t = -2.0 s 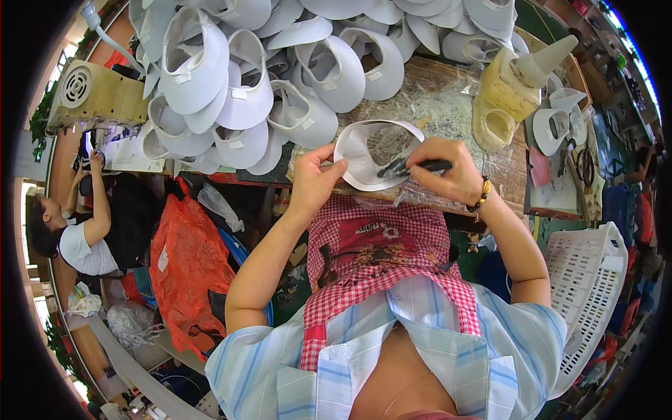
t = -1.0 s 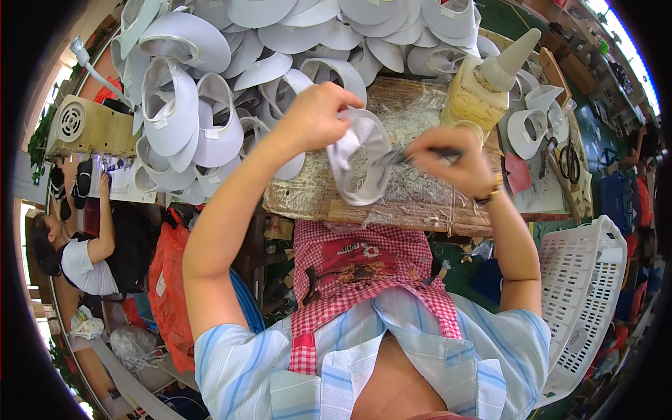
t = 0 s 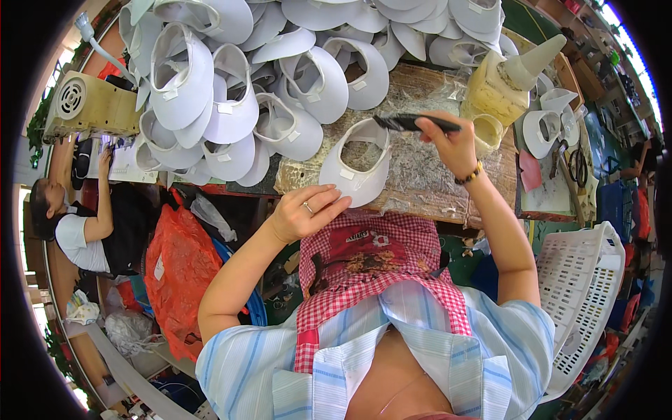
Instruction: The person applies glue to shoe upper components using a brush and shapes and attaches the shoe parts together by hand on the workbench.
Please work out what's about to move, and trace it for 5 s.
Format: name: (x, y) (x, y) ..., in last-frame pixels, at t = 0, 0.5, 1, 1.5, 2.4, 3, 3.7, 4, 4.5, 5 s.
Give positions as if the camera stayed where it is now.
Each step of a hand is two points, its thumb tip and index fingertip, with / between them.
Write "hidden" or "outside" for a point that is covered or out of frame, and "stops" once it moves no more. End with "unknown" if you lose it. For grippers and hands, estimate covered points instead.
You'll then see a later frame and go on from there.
black glue brush: (417, 123) (370, 117) (406, 84) (436, 144) (503, 153) (573, 166) (488, 205) (519, 137) (459, 149) (453, 163)
white shoe upper: (357, 164) (378, 167) (368, 169) (370, 166) (75, 142) hidden hidden hidden hidden hidden
white shoe upper: (542, 132) (542, 132) (542, 132) (542, 132) (542, 132) (542, 132) (465, 152) (379, 162) (380, 171) (371, 163)
left hand: (333, 205)/(347, 199) (368, 215)/(380, 204) (357, 219)/(368, 211) (358, 210)/(371, 203) (104, 160)/(94, 162) (125, 146)/(118, 138) (455, 220)/(460, 152) (366, 181)/(369, 162) (361, 189)/(367, 177) (347, 177)/(353, 172)
right hand: (419, 121)/(418, 118) (356, 113)/(384, 114) (406, 79)/(419, 86) (431, 143)/(427, 147) (524, 149)/(513, 144) (564, 144)/(562, 145) (478, 180)/(468, 162) (512, 125)/(509, 116) (473, 130)/(465, 142) (450, 167)/(448, 167)

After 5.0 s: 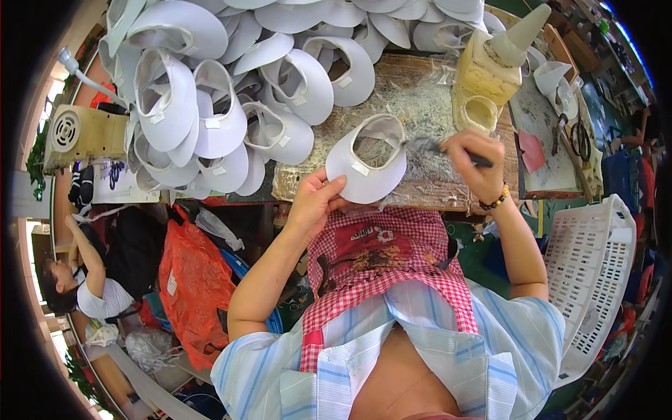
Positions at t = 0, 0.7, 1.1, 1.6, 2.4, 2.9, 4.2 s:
black glue brush: (449, 151) (408, 174) (499, 123) (451, 130) (479, 136) (492, 119) (509, 115)
white shoe upper: (368, 159) (373, 160) (380, 174) (370, 181) (358, 172) (356, 166) (367, 155)
left hand: (344, 176)/(350, 170) (355, 180)/(360, 170) (359, 196)/(365, 184) (346, 201)/(350, 189) (328, 197)/(337, 184) (332, 205)/(348, 186) (336, 193)/(347, 183)
right hand: (447, 156)/(445, 156) (422, 153)/(418, 152) (496, 99)/(493, 109) (456, 121)/(449, 133) (492, 121)/(481, 130) (493, 109)/(497, 111) (511, 106)/(511, 109)

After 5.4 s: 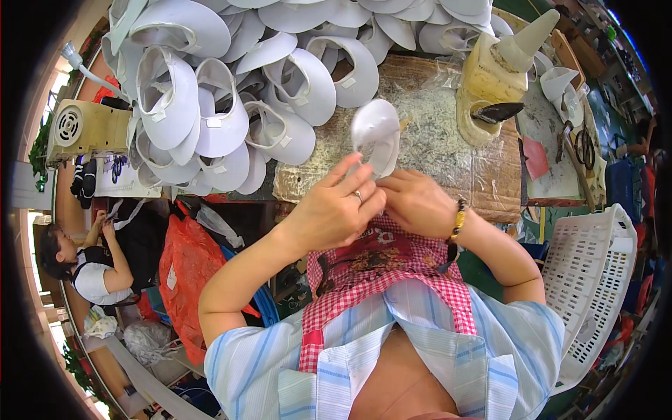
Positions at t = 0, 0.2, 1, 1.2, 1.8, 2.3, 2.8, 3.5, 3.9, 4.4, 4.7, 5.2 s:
black glue brush: (498, 111) (498, 111) (498, 111) (498, 111) (498, 111) (498, 111) (498, 111) (506, 136) (521, 131) (388, 180) (380, 192) (364, 203)
white shoe upper: (375, 140) (353, 141) (375, 146) (375, 150) (373, 149) (374, 150) (391, 141) (377, 161) (384, 173) (371, 172) (357, 184) (334, 192)
left hand: (363, 212)/(377, 197) (358, 202)/(363, 189) (365, 201)/(365, 197) (367, 203)/(366, 198) (369, 208)/(369, 203) (368, 204)/(368, 198) (378, 158)/(389, 127) (351, 136)/(365, 120) (369, 142)/(385, 126) (360, 152)/(369, 133) (339, 180)/(343, 157) (310, 195)/(307, 174)
right hand: (392, 205)/(383, 194) (406, 175)/(411, 171) (383, 177)/(389, 170) (388, 172)/(392, 167) (378, 161)/(389, 162) (400, 189)/(396, 176) (374, 206)/(378, 195) (499, 139)/(514, 126) (530, 128)/(518, 133) (391, 184)/(388, 173) (376, 197)/(375, 184) (377, 207)/(374, 192)

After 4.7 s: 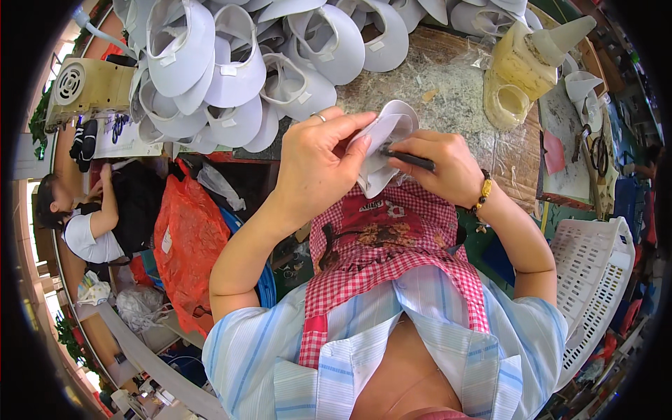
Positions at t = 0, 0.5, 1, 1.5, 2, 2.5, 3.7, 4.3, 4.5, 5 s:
black glue brush: (407, 157) (406, 160) (423, 151) (438, 182) (481, 178) (481, 174) (525, 124) (421, 149) (443, 101) (515, 103)
white shoe upper: (382, 148) (356, 154) (365, 136) (381, 125) (409, 142) (404, 149) (344, 42) (376, 141) (378, 135) (156, 114)
left hand: (362, 141)/(370, 117) (330, 155)/(328, 131) (341, 126)/(338, 106) (333, 139)/(336, 118) (376, 154)/(387, 135) (377, 157)/(379, 139) (300, 52)/(296, 42) (347, 183)/(358, 179) (348, 178)/(360, 174) (162, 154)/(146, 160)
right hand: (398, 165)/(398, 152) (403, 173)/(401, 157) (388, 178)/(390, 174) (434, 161)/(433, 153) (436, 176)/(419, 151) (457, 183)/(453, 162) (518, 113)/(523, 116) (424, 138)/(422, 141) (437, 98)/(437, 102) (529, 85)/(521, 98)

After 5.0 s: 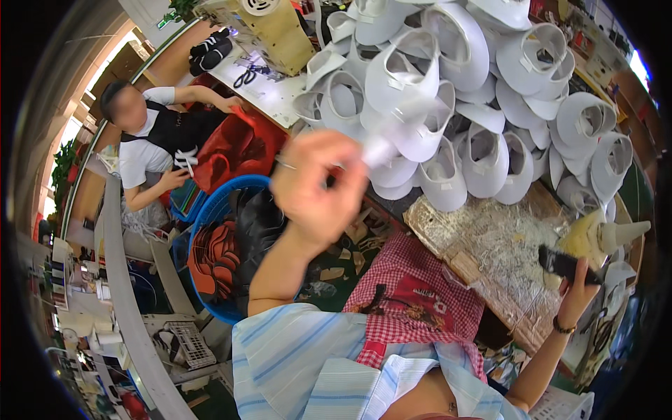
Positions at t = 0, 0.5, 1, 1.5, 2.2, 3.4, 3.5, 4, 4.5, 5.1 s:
black glue brush: (568, 267) (580, 309) (617, 289) (607, 316) (525, 264) (497, 277) (496, 279) (492, 297) (543, 305) (463, 307)
white shoe upper: (399, 131) (334, 56) (327, 61) stops
white shoe upper: (620, 275) (620, 275) (620, 275) (628, 269) (472, 227) (485, 217) (484, 218) (476, 212) (503, 255) (486, 260)
white shoe upper with glittery bow: (616, 294) (616, 294) (616, 294) (634, 295) (517, 197) (545, 201) stops
left hand: (358, 153)/(353, 148) (321, 76)/(321, 67) (295, 76)/(293, 64) (493, 264)/(510, 228) (450, 226)/(462, 207) (462, 239)/(463, 207) (462, 240)/(463, 206) (456, 234)/(459, 203) (462, 276)/(486, 281) (448, 264)/(470, 258)
right hand: (583, 257)/(573, 265) (581, 294)/(575, 297) (612, 281)/(612, 281) (604, 295)/(607, 296) (516, 247)/(511, 241) (496, 268)/(502, 258) (495, 267)/(502, 259) (476, 297)/(481, 295) (522, 293)/(525, 283) (463, 306)/(476, 295)

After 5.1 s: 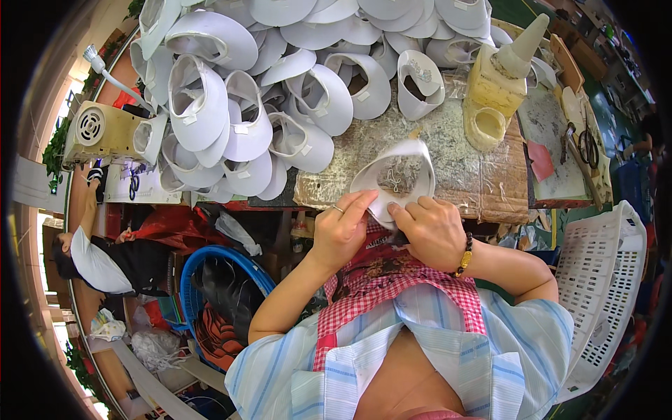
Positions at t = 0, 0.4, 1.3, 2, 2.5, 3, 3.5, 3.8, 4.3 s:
black glue brush: (404, 237) (434, 189) (521, 140) (375, 170) (439, 144) (467, 165) (422, 202) (423, 175) (470, 144)
white shoe upper: (394, 181) (375, 163) (372, 176) (366, 176) (368, 166) (402, 165) (392, 189) (388, 189) (374, 184)
left hand: (361, 211)/(373, 192) (360, 187)/(374, 187) (356, 197)/(363, 198) (350, 199)/(360, 196) (346, 184)/(355, 181) (389, 152)/(397, 133) (366, 199)/(376, 170) (364, 197)/(369, 172) (341, 194)/(340, 184)
right hand: (405, 236)/(408, 219) (399, 214)/(391, 200) (524, 128)/(522, 130) (380, 163)/(376, 163) (452, 147)/(444, 143) (469, 162)/(466, 159) (422, 203)/(423, 196) (418, 174)/(420, 171) (468, 136)/(465, 142)

